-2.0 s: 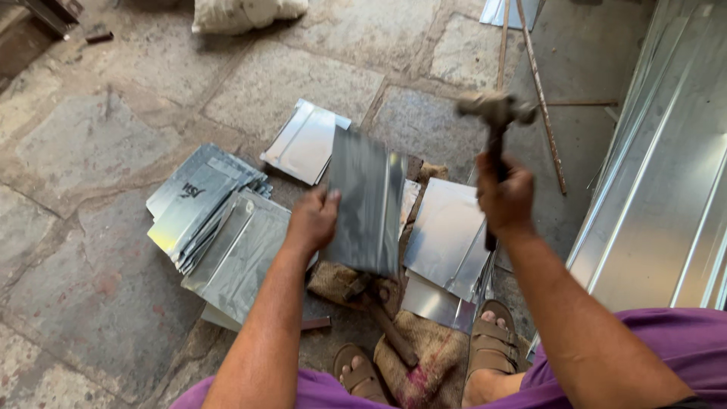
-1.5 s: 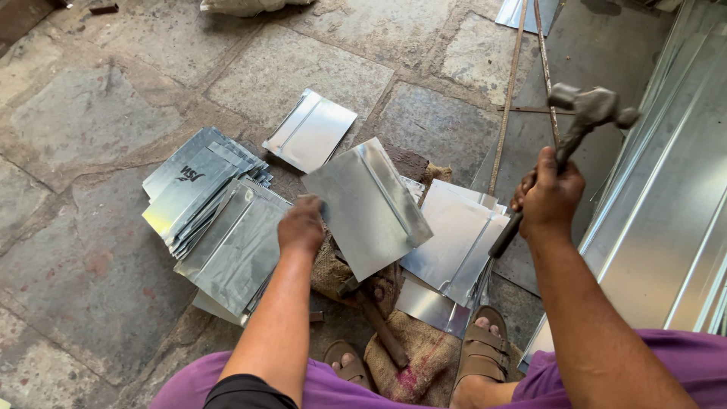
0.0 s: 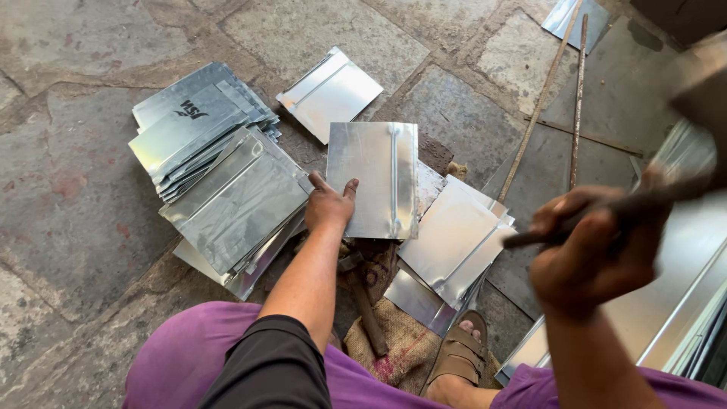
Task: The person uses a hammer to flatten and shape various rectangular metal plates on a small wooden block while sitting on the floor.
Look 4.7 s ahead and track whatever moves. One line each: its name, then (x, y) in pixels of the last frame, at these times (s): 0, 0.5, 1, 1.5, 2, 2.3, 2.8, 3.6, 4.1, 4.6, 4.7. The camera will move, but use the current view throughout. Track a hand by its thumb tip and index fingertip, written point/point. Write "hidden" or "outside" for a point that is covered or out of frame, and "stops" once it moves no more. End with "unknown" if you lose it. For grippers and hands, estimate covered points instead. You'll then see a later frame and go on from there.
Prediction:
ball-peen hammer: (665, 195) (470, 189) (438, 204) (441, 205) (448, 202) (417, 229) (476, 182) (579, 190) (530, 145) (461, 173) (525, 140)
left hand: (357, 180)/(311, 173) (359, 180)/(314, 175) (356, 180)/(315, 176) (353, 179)/(317, 180) (350, 179)/(315, 179) (348, 179)/(314, 179) (363, 188)/(311, 170) stops
right hand: (551, 229)/(549, 214) (470, 237)/(475, 207) (447, 238)/(450, 216) (446, 239)/(450, 219) (447, 238)/(451, 220) (429, 249)/(432, 233) (477, 219)/(482, 204) (521, 228)/(529, 203) (507, 205)/(521, 180) (464, 208)/(469, 191) (505, 200)/(518, 176)

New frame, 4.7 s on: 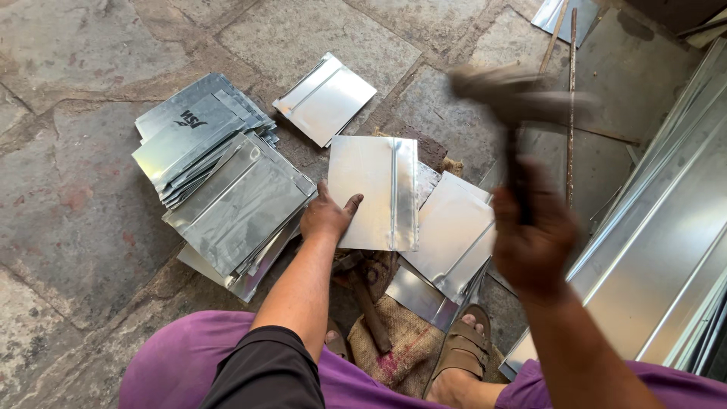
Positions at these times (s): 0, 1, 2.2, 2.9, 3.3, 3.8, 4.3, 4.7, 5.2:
ball-peen hammer: (513, 142) (414, 213) (415, 214) (416, 192) (487, 192) (542, 154) (478, 124) (421, 190) (430, 186)
ridged rectangular metal plate: (373, 193) (374, 198) (373, 207) (375, 211) (374, 213) (374, 215) stops
left hand: (363, 200)/(320, 182) (363, 204)/(321, 187) (362, 213)/(321, 194) (360, 216)/(318, 196) (360, 219)/(319, 196) (360, 221)/(319, 197) (359, 221)/(318, 199) stops
right hand: (497, 202)/(509, 178) (424, 234)/(428, 210) (425, 229)/(430, 211) (426, 217)/(432, 194) (455, 213)/(459, 195) (489, 192)/(502, 166) (471, 187)/(482, 163) (431, 214)/(435, 197) (436, 207)/(442, 189)

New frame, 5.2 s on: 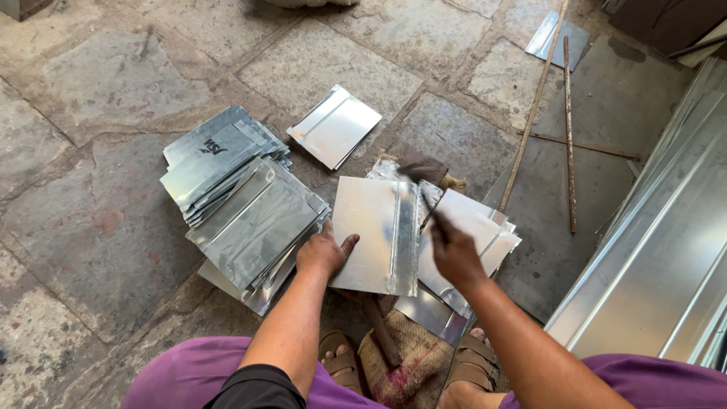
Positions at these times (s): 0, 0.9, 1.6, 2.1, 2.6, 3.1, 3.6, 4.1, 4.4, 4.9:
ball-peen hammer: (429, 202) (454, 174) (567, 156) (636, 203) (426, 201) (426, 220) (414, 244) (441, 226) (461, 179) (424, 202)
ridged rectangular metal plate: (374, 235) (372, 224) (381, 208) (366, 200) (361, 199) (359, 204) (360, 214) (370, 212) stops
left hand: (359, 237)/(326, 222) (352, 217)/(344, 220) (329, 197)/(323, 177) (340, 198)/(319, 197) (344, 202)/(314, 205) (351, 204)/(311, 209) (357, 211)/(314, 211) (361, 213)/(323, 211) stops
right hand: (435, 222)/(440, 205) (447, 205)/(455, 195) (541, 181)/(538, 192) (566, 226)/(593, 197) (434, 229)/(442, 210) (435, 242)/(440, 226) (424, 254)/(425, 232) (433, 246)/(432, 226) (460, 220)/(466, 198) (434, 229)/(440, 204)

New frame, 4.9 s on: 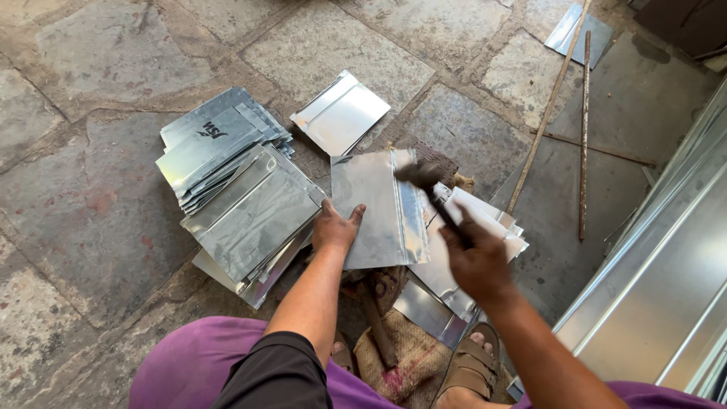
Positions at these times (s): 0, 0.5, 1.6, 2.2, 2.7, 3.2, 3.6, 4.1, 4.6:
ball-peen hammer: (437, 202) (425, 226) (432, 217) (434, 212) (518, 196) (516, 152) (433, 186) (456, 170) (455, 201)
ridged rectangular metal plate: (378, 209) (381, 213) (384, 217) (387, 220) (385, 226) (385, 227) (385, 227) (380, 231) (375, 228)
left hand: (366, 209)/(331, 207) (366, 209)/(329, 205) (370, 214)/(331, 206) (370, 217)/(336, 209) (369, 221)/(335, 211) (369, 221)/(336, 213) (367, 224)/(334, 214) (361, 224)/(327, 215) (356, 220)/(324, 213)
right hand: (446, 231)/(454, 205) (435, 245)/(440, 221) (447, 231)/(448, 213) (444, 230)/(446, 216) (485, 212)/(483, 203) (487, 200)/(504, 170) (444, 220)/(452, 195) (462, 198)/(469, 183) (454, 222)/(458, 213)

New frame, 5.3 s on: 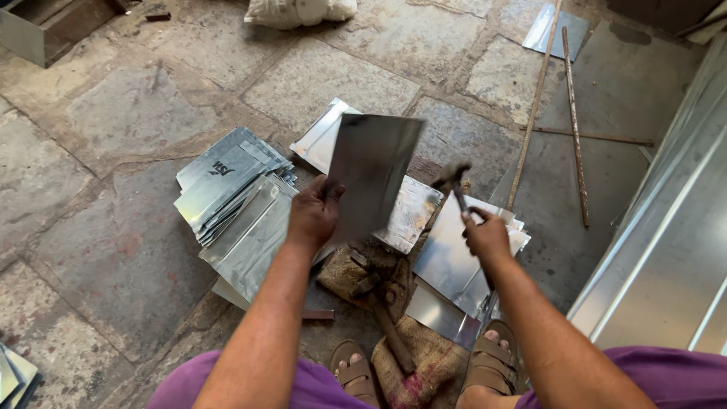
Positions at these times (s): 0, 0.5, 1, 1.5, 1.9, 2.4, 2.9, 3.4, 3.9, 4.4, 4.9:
ball-peen hammer: (460, 200) (507, 130) (419, 196) (407, 195) (419, 203) (410, 224) (403, 224) (410, 212) stops
ridged rectangular metal plate: (370, 176) (370, 239) (370, 242) (369, 245) (370, 251) (176, 257) outside stops
ridged rectangular metal plate: (452, 259) (452, 259) (452, 259) (452, 259) (452, 259) (452, 259) (452, 259) (452, 259) (452, 259) (444, 209) (446, 214)
left hand: (338, 190)/(341, 190) (341, 262)/(359, 246) (347, 267)/(364, 247) (354, 271)/(367, 252) (348, 274)/(363, 255) (170, 242)/(181, 232) (58, 310)/(18, 306) (261, 227)/(245, 207) (356, 183)/(343, 159) (345, 188)/(338, 167) (342, 188)/(335, 166)
right hand: (462, 214)/(467, 208) (499, 168)/(503, 158) (434, 221)/(438, 199) (421, 221)/(425, 201) (424, 221)/(432, 208) (420, 233)/(432, 211) (416, 225)/(433, 206) (437, 238)/(449, 218) (467, 249)/(481, 236) (477, 259)/(484, 258) (484, 259)/(502, 255)

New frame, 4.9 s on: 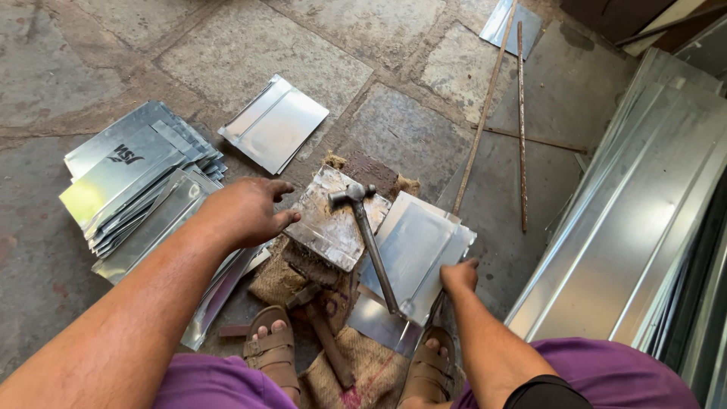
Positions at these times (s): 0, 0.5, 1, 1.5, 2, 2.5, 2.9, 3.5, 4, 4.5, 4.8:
ball-peen hammer: (365, 231) (365, 231) (365, 231) (365, 231) (365, 231) (386, 240) (414, 193) (412, 222) (392, 196) (367, 251) (475, 306)
ridged rectangular metal plate: (416, 256) outside (608, 302) outside (253, 233) (243, 229) (217, 234) (217, 239) (226, 252) (204, 278) (213, 279)
left hand: (297, 217)/(289, 187) (310, 259)/(303, 222) (307, 219)/(279, 192) (292, 196)/(287, 200) (241, 193)/(238, 188) (271, 201)/(245, 195) (299, 210)/(252, 201) (297, 206)/(253, 198) (297, 211)/(248, 195) (302, 214)/(259, 197) (300, 216)/(259, 203)
right hand: (448, 268)/(466, 263) (499, 211)/(505, 214) (572, 143)/(580, 128) (435, 237)/(424, 212) (399, 235)/(417, 223) (391, 248)/(395, 250) (415, 221)/(421, 206) (411, 235)/(418, 228) (414, 222)/(417, 216) (393, 263)/(396, 251) (471, 245)/(478, 238)

